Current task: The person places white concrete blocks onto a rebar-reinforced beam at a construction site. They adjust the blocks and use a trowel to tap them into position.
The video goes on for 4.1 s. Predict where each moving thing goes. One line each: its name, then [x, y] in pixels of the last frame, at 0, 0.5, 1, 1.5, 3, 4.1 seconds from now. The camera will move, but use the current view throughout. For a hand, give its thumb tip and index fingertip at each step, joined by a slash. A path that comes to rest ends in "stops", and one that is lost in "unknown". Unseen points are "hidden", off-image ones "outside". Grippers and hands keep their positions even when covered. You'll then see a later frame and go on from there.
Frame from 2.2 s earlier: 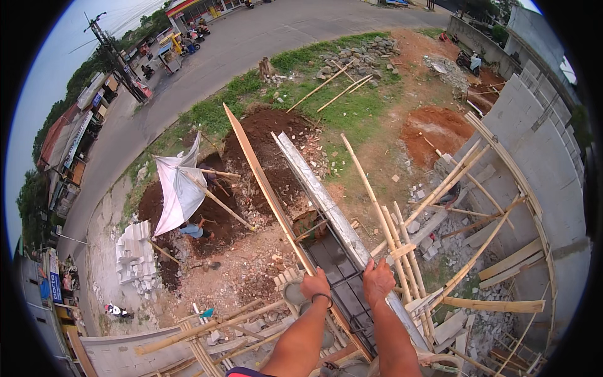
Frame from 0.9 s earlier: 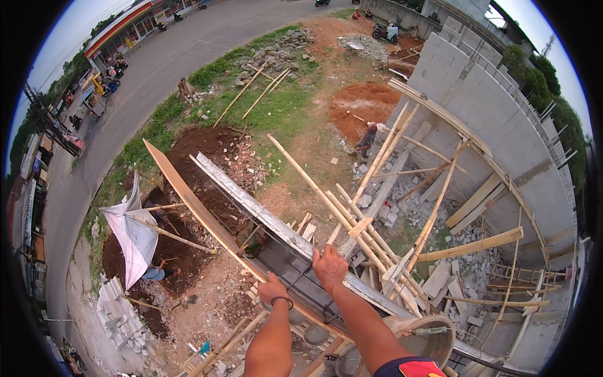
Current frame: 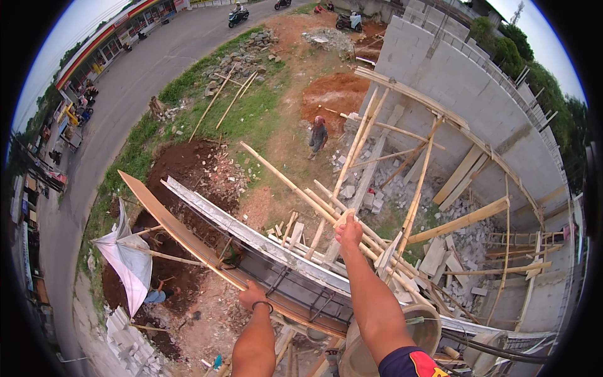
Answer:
left hand: [249, 279]/[250, 293] [247, 279]/[248, 291] [248, 279]/[248, 291] [248, 281]/[248, 293] outside outside
right hand: [350, 213]/[346, 220] [408, 205]/[388, 209] [418, 195]/[399, 199] [417, 198]/[399, 203] [286, 319]/[281, 303] [278, 367]/[286, 359]

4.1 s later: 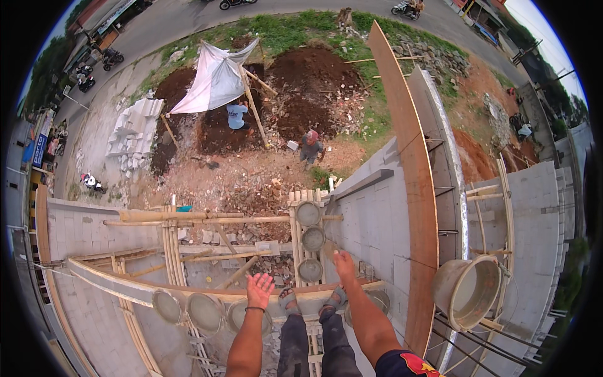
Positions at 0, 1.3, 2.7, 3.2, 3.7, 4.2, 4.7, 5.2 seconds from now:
white concrete block: [292, 145] [356, 241] [444, 142] [430, 100] [418, 103] [421, 110] [410, 112] [408, 113]
left hand: [247, 274]/[259, 273] [334, 242]/[337, 242] [440, 158]/[429, 165] [425, 179]/[419, 169] [424, 181]/[417, 171] stops
right hand: [335, 252]/[339, 253] [369, 242]/[360, 243] [475, 170]/[492, 143] [459, 114]/[472, 99] [439, 104]/[450, 94] [440, 99]/[453, 98] [427, 104]/[437, 97] [426, 106]/[436, 98]

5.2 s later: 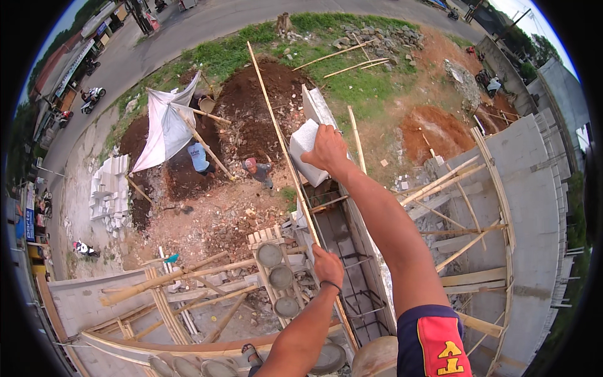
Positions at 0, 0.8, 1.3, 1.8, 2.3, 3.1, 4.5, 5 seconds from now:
white concrete block: [309, 152] [311, 162] [315, 161] [316, 167] [312, 163] [310, 161] [309, 153] [309, 154]
left hand: [331, 253]/[315, 244] [331, 253]/[314, 244] [329, 253]/[313, 243] [329, 254]/[311, 244] [328, 254]/[312, 245] [296, 180]/[304, 137] [302, 117]/[313, 128] [299, 124]/[310, 129]
right hand: [306, 155]/[324, 133] [307, 171]/[328, 148] [308, 177]/[331, 159] [313, 187]/[338, 161] [309, 182]/[333, 156] [306, 180]/[329, 154] [306, 179]/[334, 156] [305, 179]/[335, 153]

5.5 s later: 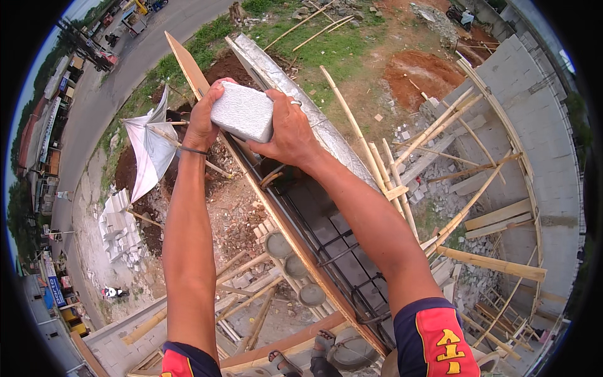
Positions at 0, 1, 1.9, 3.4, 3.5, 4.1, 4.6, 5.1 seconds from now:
white concrete block: [242, 112] [185, 57] [254, 100] [254, 112] [253, 113] [254, 112] [243, 114] [180, 291]
left hand: [221, 87]/[234, 83] [158, 84]/[164, 24] [248, 109]/[220, 63] [244, 132]/[230, 67] [246, 131]/[231, 67] [246, 126]/[232, 63] [236, 133]/[211, 72] [163, 314]/[158, 292]
right hand: [251, 142]/[270, 90] [249, 147]/[277, 110] [246, 173]/[277, 157] [305, 250]/[308, 237] [304, 251]/[308, 237] [306, 246]/[309, 234] [295, 249]/[313, 233] [287, 243]/[301, 227]

